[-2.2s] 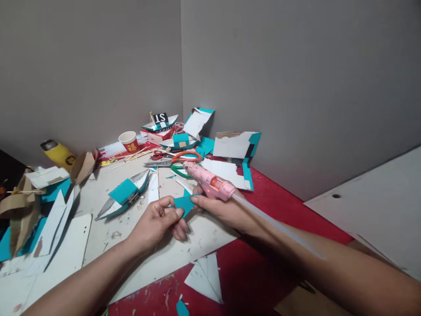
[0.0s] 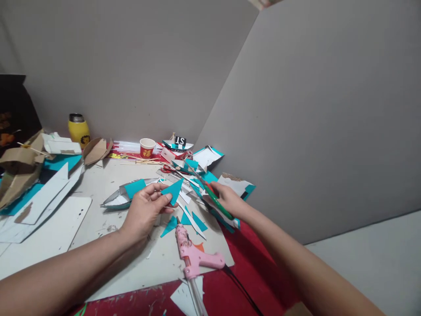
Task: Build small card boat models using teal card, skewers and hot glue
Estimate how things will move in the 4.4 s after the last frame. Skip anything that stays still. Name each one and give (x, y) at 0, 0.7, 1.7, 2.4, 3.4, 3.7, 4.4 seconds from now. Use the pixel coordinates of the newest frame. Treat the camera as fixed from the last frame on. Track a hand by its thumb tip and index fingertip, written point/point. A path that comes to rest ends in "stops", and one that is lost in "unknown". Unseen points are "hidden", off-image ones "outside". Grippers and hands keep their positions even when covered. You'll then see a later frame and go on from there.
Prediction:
large scissors with green and orange handles: (205, 193) (214, 223) (208, 229) (211, 231) (221, 237) (227, 229) (221, 233)
small teal card piece: (173, 191) (177, 184) (178, 191) (179, 197) (185, 202) (182, 192) (187, 197)
left hand: (175, 194)/(168, 191) (178, 187)/(171, 187) (180, 192)/(170, 193) (183, 197)/(174, 195) (196, 200)/(182, 196) (191, 196)/(181, 194) (190, 200)/(188, 195)
right hand: (204, 196)/(207, 196) (210, 239)/(207, 233) (203, 244)/(201, 240) (209, 250)/(203, 245) (215, 246)/(222, 259) (230, 249)/(222, 242) (215, 250)/(210, 242)

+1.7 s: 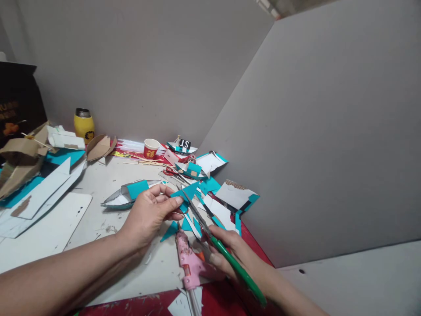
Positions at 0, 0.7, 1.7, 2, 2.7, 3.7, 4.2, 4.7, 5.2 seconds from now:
large scissors with green and orange handles: (212, 237) (215, 240) (226, 246) (231, 239) (225, 243) (226, 247) (232, 247) (229, 245) (229, 242)
small teal card piece: (184, 195) (184, 201) (191, 207) (188, 196) (193, 202) (193, 206) (188, 203) (187, 199) (187, 199)
left hand: (186, 196)/(175, 196) (190, 201)/(180, 199) (203, 206)/(187, 200) (198, 201)/(187, 198) (196, 205)/(194, 200) (198, 209)/(186, 205) (194, 203)/(186, 199) (193, 203)/(186, 196) (192, 203)/(187, 205)
right hand: (206, 253)/(204, 248) (214, 260)/(206, 253) (219, 257)/(225, 271) (234, 261)/(225, 251) (219, 261)/(213, 251) (217, 265)/(223, 267) (223, 263)/(232, 267) (223, 272)/(223, 258) (221, 264)/(224, 255)

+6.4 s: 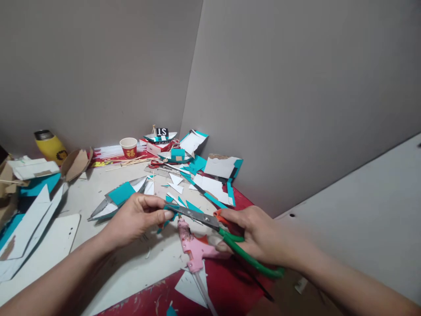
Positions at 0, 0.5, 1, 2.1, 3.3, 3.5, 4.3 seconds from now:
large scissors with green and orange handles: (220, 226) (224, 205) (224, 210) (220, 223) (225, 218) (222, 222) (217, 226)
small teal card piece: (170, 210) (167, 199) (171, 198) (173, 202) (171, 204) (171, 204) (174, 208)
left hand: (174, 216)/(173, 223) (169, 199)/(175, 202) (171, 199)/(170, 199) (174, 203)/(176, 202) (176, 206)/(177, 212) (176, 206)/(172, 206) (181, 211)/(177, 210)
right hand: (217, 242)/(233, 236) (216, 213)/(226, 214) (216, 227)/(223, 221) (211, 244)/(219, 226) (217, 236)/(227, 229) (215, 241)/(220, 226) (211, 246)/(221, 234)

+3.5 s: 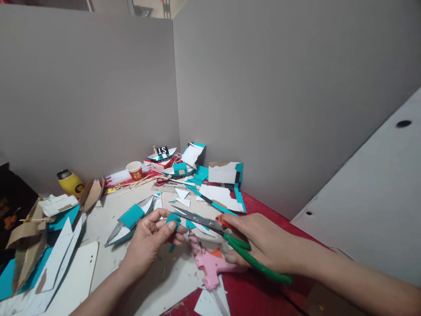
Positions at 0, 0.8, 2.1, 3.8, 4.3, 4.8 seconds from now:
large scissors with green and orange handles: (224, 232) (220, 237) (217, 205) (213, 212) stops
small teal card piece: (174, 220) (176, 224) (149, 205) hidden hidden (169, 238)
left hand: (177, 221)/(176, 222) (182, 225)/(179, 225) (153, 206)/(150, 204) (169, 226)/(162, 242) (182, 245)/(178, 258) (171, 242)/(169, 237)
right hand: (222, 253)/(227, 236) (219, 258)/(230, 245) (226, 214)/(224, 206) unknown

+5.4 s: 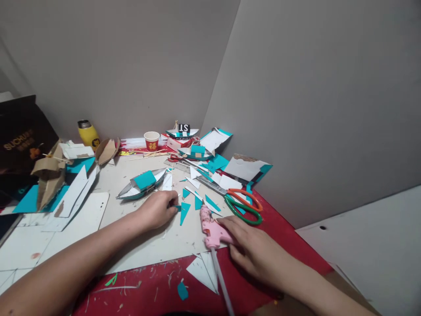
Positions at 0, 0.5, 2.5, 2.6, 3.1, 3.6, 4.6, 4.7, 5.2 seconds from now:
pink hot glue gun: (212, 231) (249, 191) hidden (223, 204) (218, 202) (217, 185) (190, 175) (189, 175) (180, 183)
small teal card piece: (178, 208) (184, 199) (194, 209) (195, 212) (192, 208) (193, 194) (169, 183) (168, 184) (159, 193)
left hand: (176, 210)/(177, 210) (187, 197)/(184, 194) (197, 201)/(189, 206) (198, 204)/(192, 208) (199, 199)/(193, 209) (165, 172)/(162, 181) (139, 204)/(139, 192) (138, 202)/(139, 193) (145, 197)/(141, 200)
right hand: (234, 243)/(214, 225) (235, 193)/(235, 204) unknown

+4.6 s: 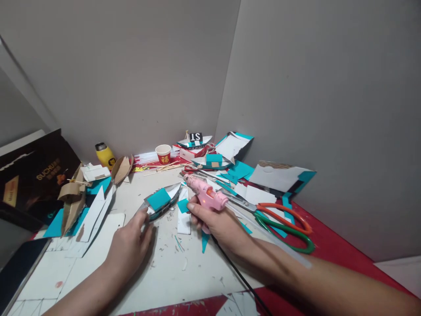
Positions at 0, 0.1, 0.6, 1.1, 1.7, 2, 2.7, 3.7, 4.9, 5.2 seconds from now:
pink hot glue gun: (207, 194) (206, 194) (196, 204) (189, 202) (199, 204) (192, 224) (191, 227) (187, 227) (189, 225) (191, 225)
small teal card piece: (183, 205) (182, 205) (173, 216) (169, 213) (163, 213) (165, 213) (164, 214) (163, 212) stops
left hand: (153, 229)/(153, 215) (152, 226)/(153, 215) (158, 222)/(154, 226) (162, 220)/(157, 219) (163, 214)/(163, 224) (164, 214)/(164, 221) (161, 218)/(163, 223) (163, 215)/(164, 221) (163, 213)/(164, 219) (163, 212)/(163, 218)
right hand: (189, 203)/(191, 209) (188, 203)/(190, 208) (179, 216)/(182, 220) (174, 213)/(177, 219) (182, 211)/(183, 213) (182, 229)/(192, 233) (181, 232)/(192, 235) (177, 232)/(186, 234) (179, 229)/(191, 234) (180, 228)/(190, 234)

